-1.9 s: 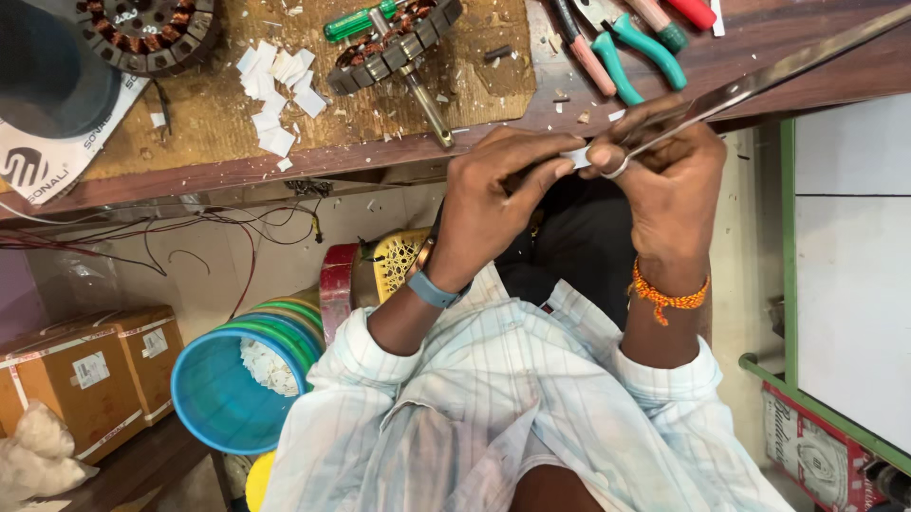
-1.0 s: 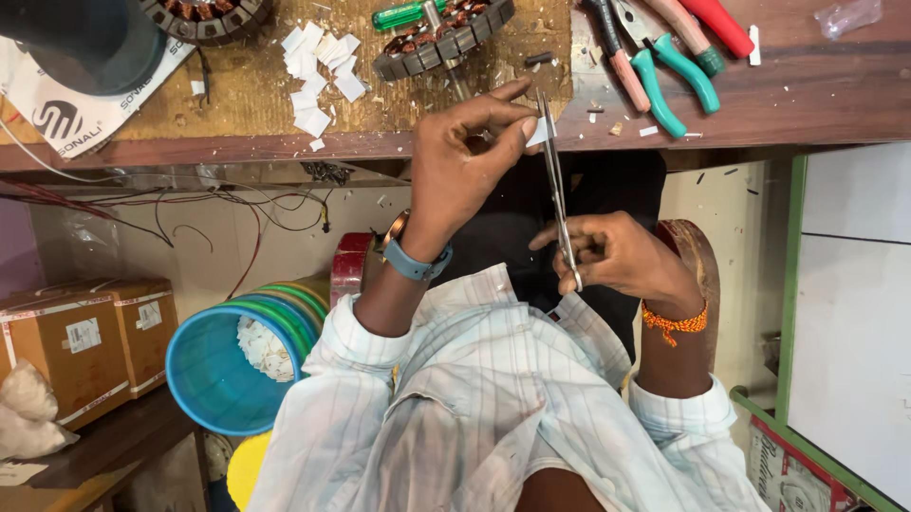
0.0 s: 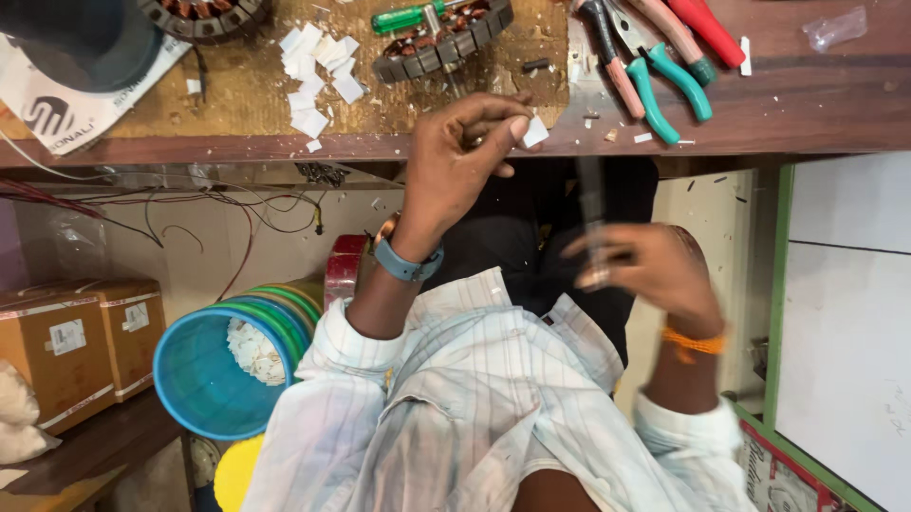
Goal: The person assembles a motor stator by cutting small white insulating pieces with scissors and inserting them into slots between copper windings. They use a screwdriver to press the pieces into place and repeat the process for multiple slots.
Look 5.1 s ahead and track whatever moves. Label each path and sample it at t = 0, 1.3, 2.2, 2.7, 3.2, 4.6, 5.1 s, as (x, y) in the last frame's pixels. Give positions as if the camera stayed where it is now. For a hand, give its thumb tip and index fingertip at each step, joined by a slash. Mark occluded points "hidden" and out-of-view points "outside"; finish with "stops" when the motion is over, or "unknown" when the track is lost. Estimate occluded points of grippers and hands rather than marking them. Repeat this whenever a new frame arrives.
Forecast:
metal scissors: (592, 213) (786, 43) stops
small white insulating piece: (535, 132) (571, 156) (550, 138) (553, 128) hidden (521, 171) (533, 131)
left hand: (519, 122)/(526, 115) (555, 164)/(562, 149) (533, 145)/(526, 126) (543, 141)/(537, 118) (559, 158)/(554, 138) (507, 178)/(504, 162) (521, 151)/(518, 122)
right hand: (592, 276)/(577, 252) (578, 157)/(587, 154) (557, 136)/(567, 122) (551, 126)/(561, 121) (575, 141)/(589, 111) (531, 167)/(525, 159) (543, 130)/(547, 117)

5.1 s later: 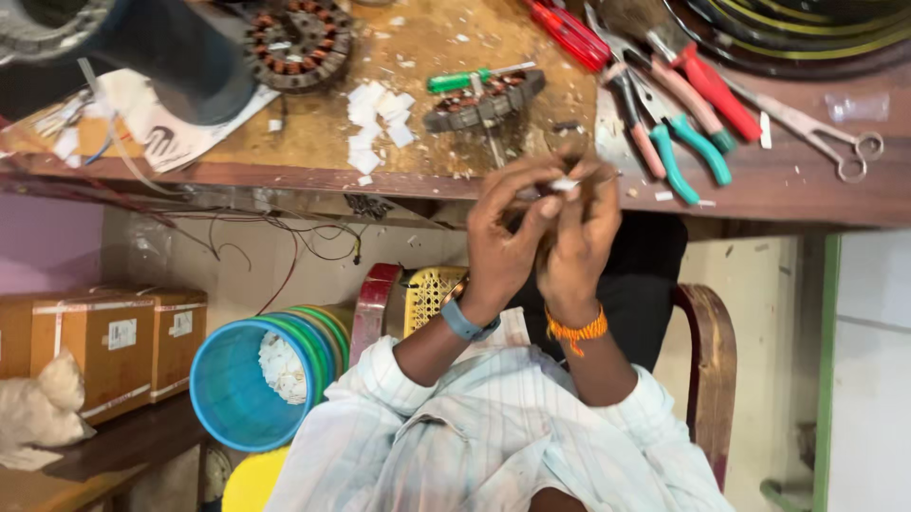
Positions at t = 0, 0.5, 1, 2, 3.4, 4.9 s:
small white insulating piece: (564, 185) (569, 186) (547, 246) (627, 164) (512, 109) (524, 110)
copper-wound stator with shaft: (484, 102) (484, 102) (484, 102) (487, 99) (471, 68) (491, 95)
left hand: (552, 201)/(551, 177) (539, 202)/(541, 165) (543, 256)/(540, 236) (496, 114)/(482, 45) (498, 101)/(500, 66) (512, 127)/(514, 108)
right hand: (572, 185)/(576, 174) (578, 184)/(587, 175) (561, 242)/(566, 238) (635, 163)/(642, 154) (530, 98)/(530, 98) (546, 104)/(542, 101)

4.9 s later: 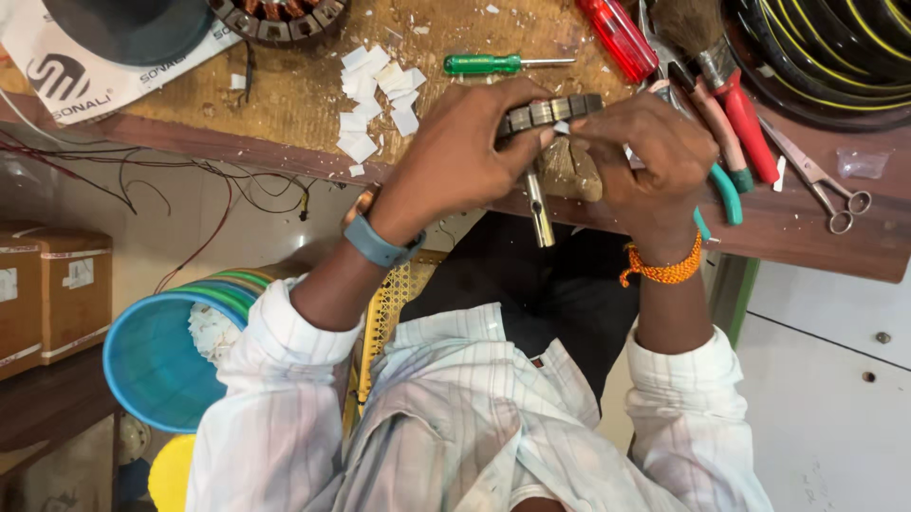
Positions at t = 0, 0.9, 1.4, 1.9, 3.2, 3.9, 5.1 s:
small white insulating piece: (561, 128) (568, 126) (569, 124) (568, 120) (618, 142) (557, 141) (549, 152)
copper-wound stator with shaft: (541, 117) (550, 119) (547, 118) (542, 115) (526, 134) (530, 124) (530, 140)
left hand: (540, 142)/(542, 114) (559, 139)/(534, 114) (559, 135)/(530, 110) (557, 137)/(540, 87) (545, 174)/(544, 100) (536, 148)/(551, 98) (531, 164)/(552, 105)
right hand: (588, 125)/(588, 124) (590, 133)/(594, 130) (591, 125)/(588, 126) (579, 131)/(580, 123) (623, 124)/(637, 129) (582, 137)/(574, 134) (563, 155)/(571, 152)

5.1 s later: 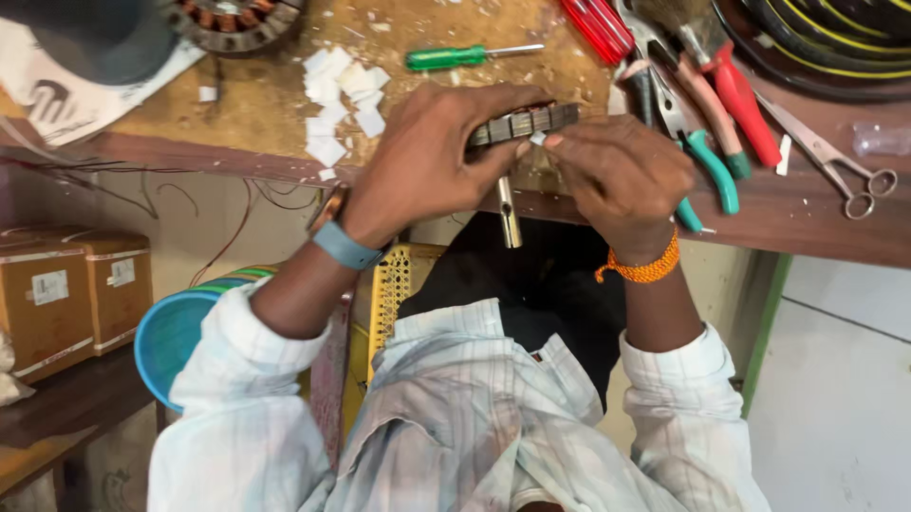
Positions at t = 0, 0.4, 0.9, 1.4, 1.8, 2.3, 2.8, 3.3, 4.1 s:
small white insulating piece: (538, 138) (558, 138) (557, 123) (555, 109) (553, 106) (541, 111) (536, 117) (524, 132) (505, 154)
copper-wound stator with shaft: (515, 127) (533, 129) (535, 118) (531, 106) (529, 101) (520, 99) (516, 109) (506, 112) (492, 140)
left hand: (519, 151)/(538, 89) (526, 159)/(550, 87) (540, 143)/(551, 76) (540, 131)/(544, 75) (543, 128)/(544, 69) (528, 132)/(542, 68) (515, 149)/(531, 79) (515, 162)/(532, 72) (499, 161)/(471, 111)
right hand: (554, 141)/(559, 137) (566, 141)/(567, 134) (567, 129)/(572, 122) (561, 121)/(564, 110) (557, 115)/(560, 109) (560, 122)/(549, 109) (556, 117)/(543, 117) (530, 131)/(527, 126) (494, 164)/(510, 88)

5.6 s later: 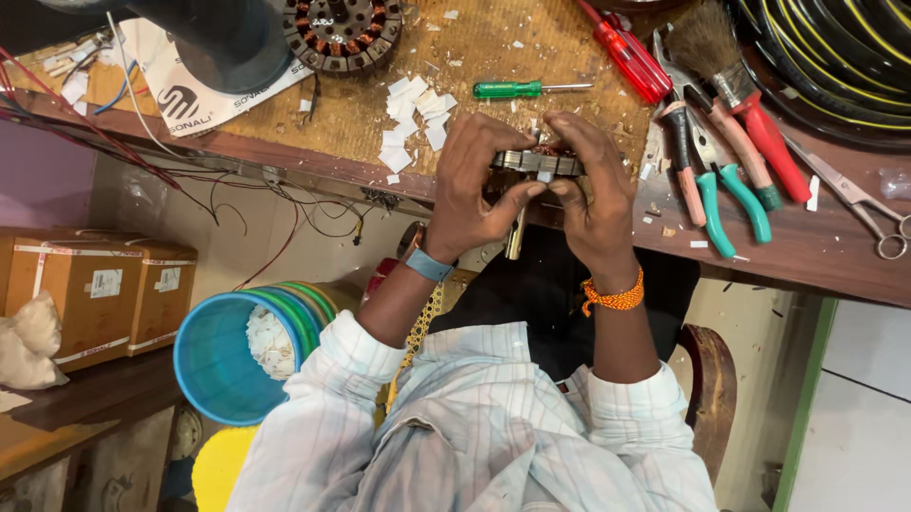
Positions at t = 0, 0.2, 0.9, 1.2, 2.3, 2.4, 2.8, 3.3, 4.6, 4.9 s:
copper-wound stator with shaft: (535, 162) (537, 163) (529, 184) (532, 181) (545, 157) (549, 151) (533, 174) (533, 152) (517, 144) (514, 141)
green-handled screwdriver: (527, 90) (527, 90) (527, 90) (527, 90) (527, 90) (527, 90) (527, 90) (527, 90) (541, 54) (709, 188)
left hand: (550, 187)/(527, 145) (551, 186)/(527, 147) (524, 210)/(512, 159) (528, 213)/(523, 168) (549, 176)/(529, 134) (560, 174)/(542, 110) (530, 185)/(509, 157) (520, 174)/(520, 127) (506, 173)/(523, 129) (516, 188)/(521, 114)
right hand: (543, 181)/(558, 121) (548, 182)/(569, 117) (541, 205)/(567, 162) (548, 200)/(580, 155) (565, 166)/(587, 122) (572, 161)/(595, 120) (548, 181)/(558, 160) (563, 159)/(568, 130) (565, 66)/(540, 34) (699, 170)/(781, 150)

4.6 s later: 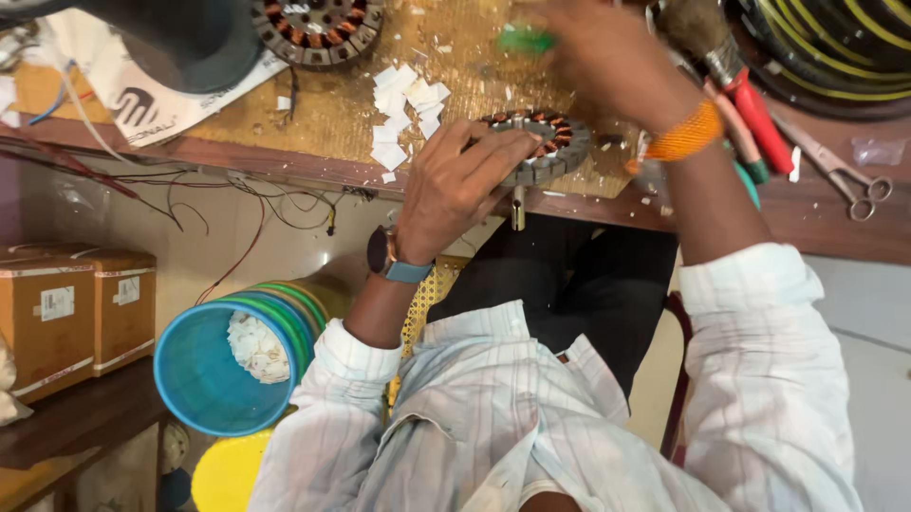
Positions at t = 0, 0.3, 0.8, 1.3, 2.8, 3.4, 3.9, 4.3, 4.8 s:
copper-wound stator with shaft: (527, 148) (525, 146) (529, 152) (529, 148) (506, 102) (548, 101) (557, 153) (551, 155) (552, 170)
green-handled screwdriver: (541, 41) (728, 182) (643, 202) (734, 210) (766, 209) (677, 254) (586, 233) (580, 237) (569, 256)
left hand: (515, 176)/(535, 133) (527, 193)/(534, 120) (511, 197)/(538, 148) (524, 191)/(539, 135) (454, 112)/(481, 52) (552, 121)/(548, 78) (539, 172)/(555, 127) (533, 176)/(557, 105) (550, 198)/(568, 143)
right hand: (567, 53)/(541, 20) (721, 168)/(807, 145) (628, 204)/(704, 183) (744, 224)/(792, 187) (780, 237)/(761, 198) (709, 240)/(679, 204) (587, 214)/(566, 205) (584, 211)/(567, 184) (566, 221)/(555, 195)

